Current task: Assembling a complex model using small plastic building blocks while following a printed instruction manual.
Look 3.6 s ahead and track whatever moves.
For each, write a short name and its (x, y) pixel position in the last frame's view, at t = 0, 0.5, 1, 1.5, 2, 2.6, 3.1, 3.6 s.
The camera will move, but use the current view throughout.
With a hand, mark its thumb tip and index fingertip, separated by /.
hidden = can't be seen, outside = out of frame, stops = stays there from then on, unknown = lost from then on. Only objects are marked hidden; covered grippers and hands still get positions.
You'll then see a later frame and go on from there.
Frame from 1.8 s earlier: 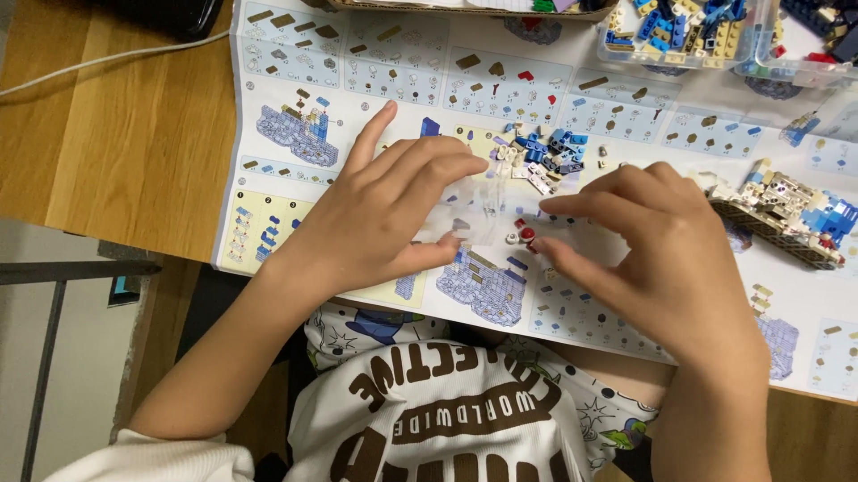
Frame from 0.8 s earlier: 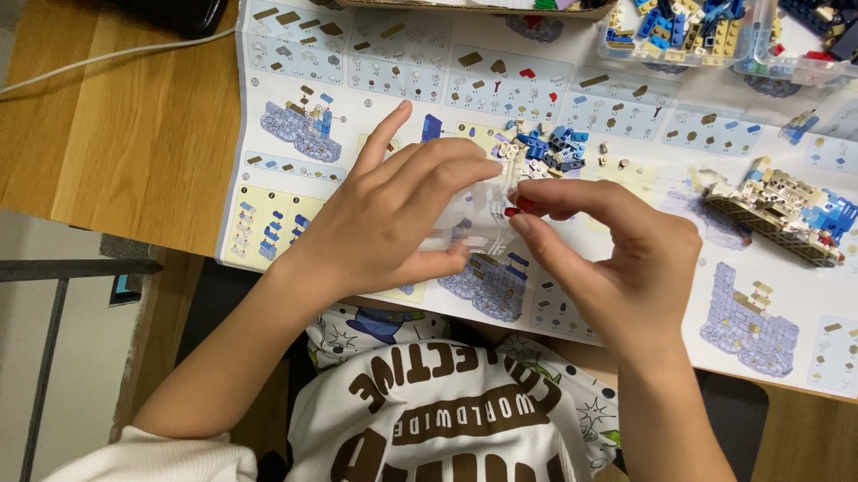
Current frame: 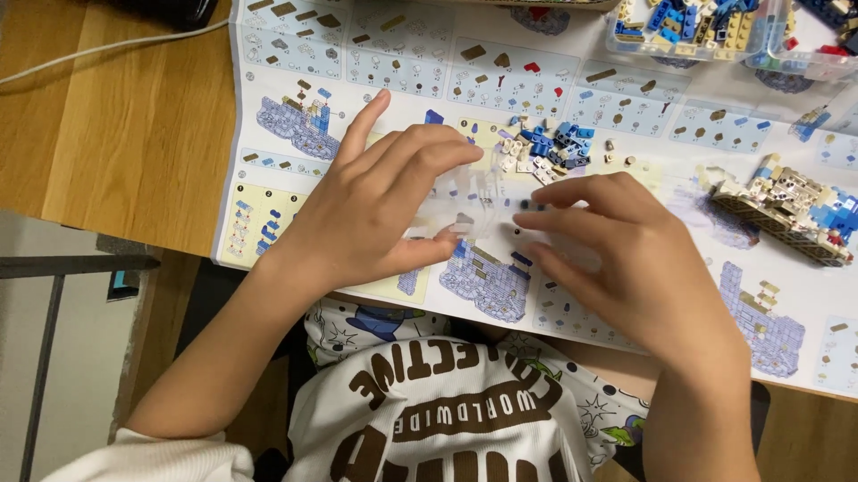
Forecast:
small clear plastic bag: (464, 201) (465, 200) (476, 220) (481, 202) (480, 208) (464, 210) (479, 211) (571, 96)
left hand: (459, 230)/(473, 156) (459, 224)/(472, 159) (479, 246)/(496, 175) (478, 236)/(494, 157) (471, 241)/(496, 170) (464, 244)/(475, 158) (476, 243)/(494, 164) (576, 130)/(619, 53)
right hand: (531, 251)/(517, 218) (515, 237)/(512, 218) (522, 219)/(536, 215) (563, 275)/(565, 234) (566, 240)/(564, 239) (519, 232)/(525, 203) (525, 224)/(529, 203) (661, 141)/(747, 33)

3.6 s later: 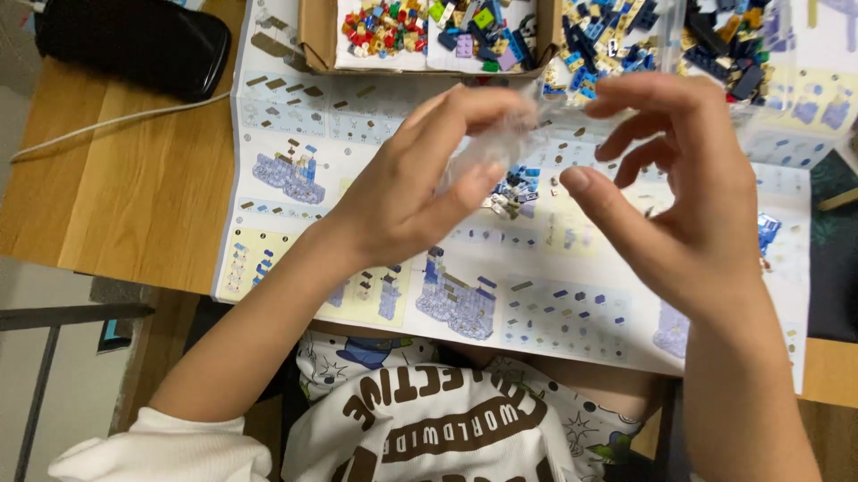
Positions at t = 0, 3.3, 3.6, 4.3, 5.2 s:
small clear plastic bag: (491, 145) outside outside hidden hidden
left hand: (492, 169)/(525, 112) (489, 148)/(499, 153) (493, 159)/(506, 159) (487, 155)/(495, 158) (546, 125)/(525, 150)
right hand: (566, 173)/(610, 96) outside outside unknown

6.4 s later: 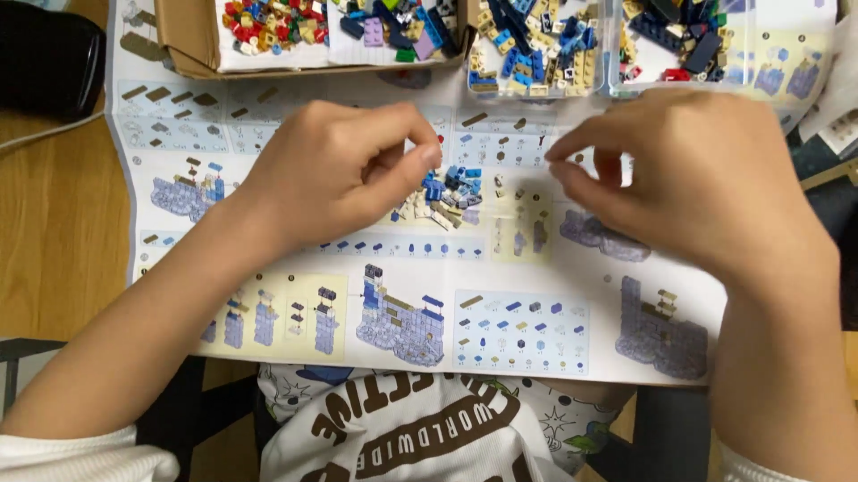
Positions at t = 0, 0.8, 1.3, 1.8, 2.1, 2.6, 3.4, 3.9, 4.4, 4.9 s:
left hand: (430, 152)/(428, 163) (418, 172)/(403, 174) (418, 173)/(392, 179) (378, 117)/(338, 149) (268, 11)/(257, 16) outside (226, 7)/outside outside outside (230, 13)/(298, 11)
right hand: (562, 167)/(560, 162) (473, 199)/(477, 190) (476, 195)/(476, 170) (491, 209)/(489, 178) (494, 210)/(481, 171) (494, 213)/(483, 174) (506, 223)/(495, 185) stops

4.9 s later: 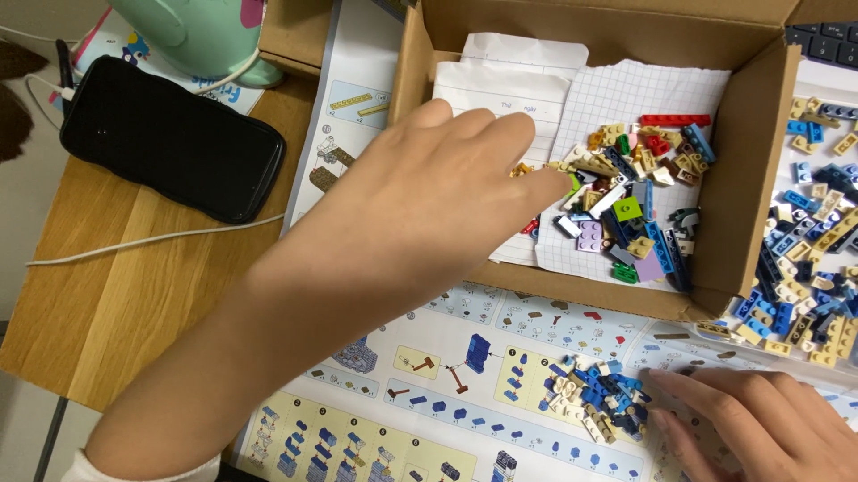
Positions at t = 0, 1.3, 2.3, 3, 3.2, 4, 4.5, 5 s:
grid paper sheet with mixed bricks: (630, 171) (630, 171) (629, 167) (630, 167) (632, 169) (634, 168) (608, 154) (608, 154)
left hand: (447, 186)/(519, 195) (460, 182)/(454, 200) (356, 217)/(393, 226) (368, 180)/(382, 201) (385, 192)/(382, 216) (432, 213)/(416, 239) (422, 200)/(410, 217) (376, 162)/(378, 191)
right hand: (652, 416)/(651, 369) (685, 406)/(691, 388) (556, 276)/(587, 271) (627, 241)/(642, 241) (639, 236)/(655, 233) (655, 242)/(674, 236) (581, 265)/(594, 253) (529, 275)/(509, 238)

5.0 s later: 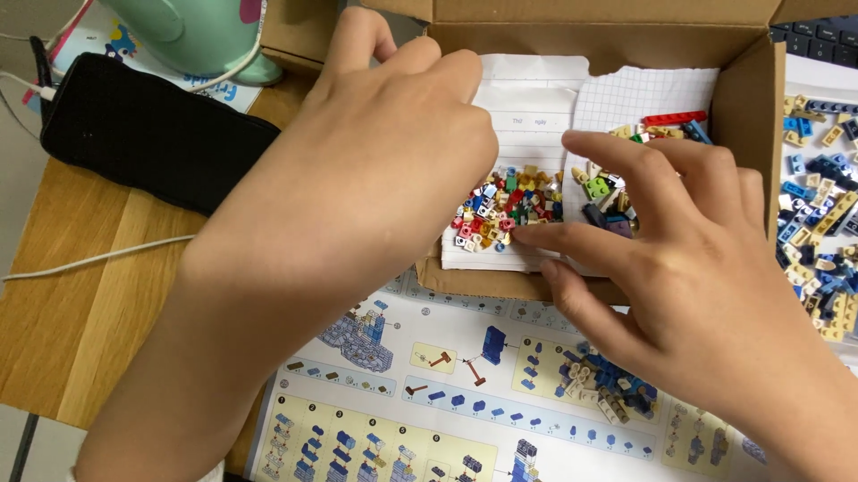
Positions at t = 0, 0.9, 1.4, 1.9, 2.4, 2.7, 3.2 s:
left hand: (394, 163)/(399, 192) (374, 197)/(402, 221) (451, 178)/(443, 202) (437, 171)/(432, 203) (451, 195)/(433, 233) (401, 184)/(412, 220) (400, 170)/(413, 202)
right hand: (550, 270)/(527, 235) (538, 289)/(496, 237) (575, 230)/(551, 178) (558, 237)/(538, 179) (569, 228)/(562, 172) (569, 232)/(567, 197) (539, 273)/(501, 225)

